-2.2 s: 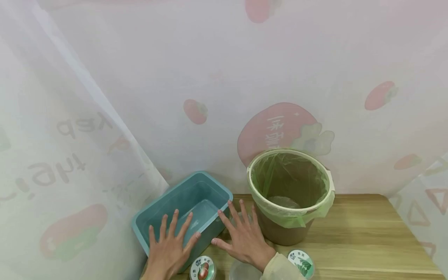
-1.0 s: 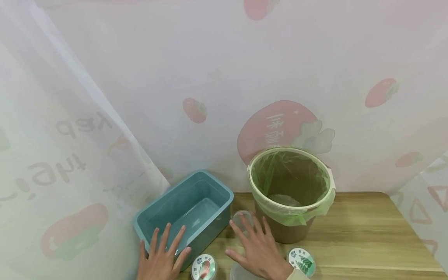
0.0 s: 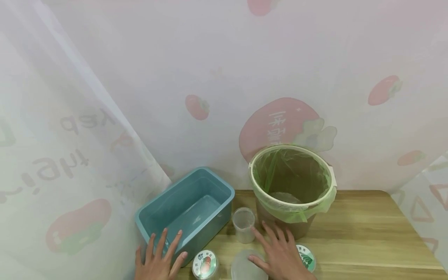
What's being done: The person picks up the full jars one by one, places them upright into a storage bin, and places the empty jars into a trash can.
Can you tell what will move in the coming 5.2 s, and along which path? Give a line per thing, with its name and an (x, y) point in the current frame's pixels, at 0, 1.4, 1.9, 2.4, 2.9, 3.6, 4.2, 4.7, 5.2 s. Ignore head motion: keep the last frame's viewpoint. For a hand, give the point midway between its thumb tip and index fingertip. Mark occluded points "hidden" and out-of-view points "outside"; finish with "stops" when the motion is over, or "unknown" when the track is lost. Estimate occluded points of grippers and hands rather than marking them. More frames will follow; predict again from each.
jar with white and green lid: (306, 258) (306, 258) (297, 256) (296, 254) (293, 253) (280, 249) (254, 233) (236, 228) (222, 220)
right hand: (242, 239) (271, 253) (276, 253) (276, 252) (271, 249) (259, 244) (235, 233) (220, 226) (207, 219)

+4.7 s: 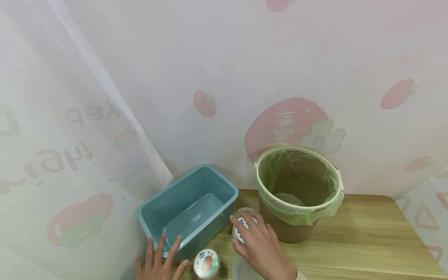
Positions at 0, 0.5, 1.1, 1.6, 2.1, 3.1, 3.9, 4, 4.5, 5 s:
jar with white and green lid: (245, 229) (231, 220) (221, 211) (209, 203) (199, 199) (192, 204) (195, 209) (195, 210) (201, 209) (206, 208)
right hand: (224, 226) (211, 218) (200, 209) (189, 200) (181, 197) (175, 203) (181, 211) (181, 211) (180, 212) (183, 214)

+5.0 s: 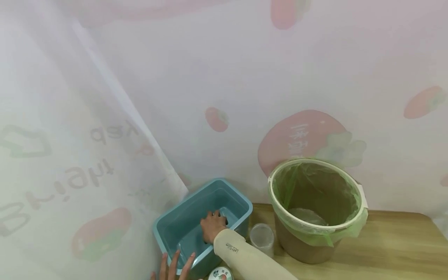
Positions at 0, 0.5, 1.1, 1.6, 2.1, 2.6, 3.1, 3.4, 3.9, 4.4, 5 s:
jar with white and green lid: (220, 222) (220, 221) hidden hidden hidden (216, 231) stops
left hand: (191, 263) (192, 264) (191, 265) (193, 263) (191, 264) (192, 263) (197, 261) (202, 263) (214, 263) (220, 265) (228, 266)
right hand: (196, 228) (199, 228) (198, 227) (193, 227) (196, 227) (202, 225) (209, 228) (219, 227) (237, 224) (260, 219) (284, 217)

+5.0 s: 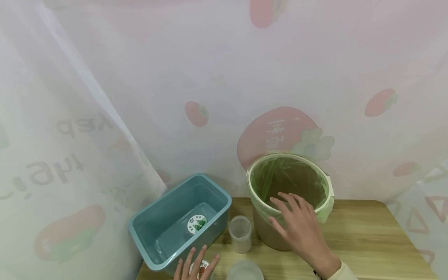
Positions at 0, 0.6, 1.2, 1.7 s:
left hand: (208, 258) (201, 259) (210, 267) (211, 268)
right hand: (261, 208) (274, 211) (284, 211) (288, 213)

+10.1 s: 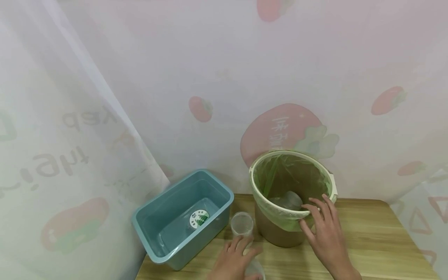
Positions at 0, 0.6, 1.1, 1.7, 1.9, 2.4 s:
left hand: (254, 260) (258, 274) (258, 275) (258, 273) (258, 272) (258, 264)

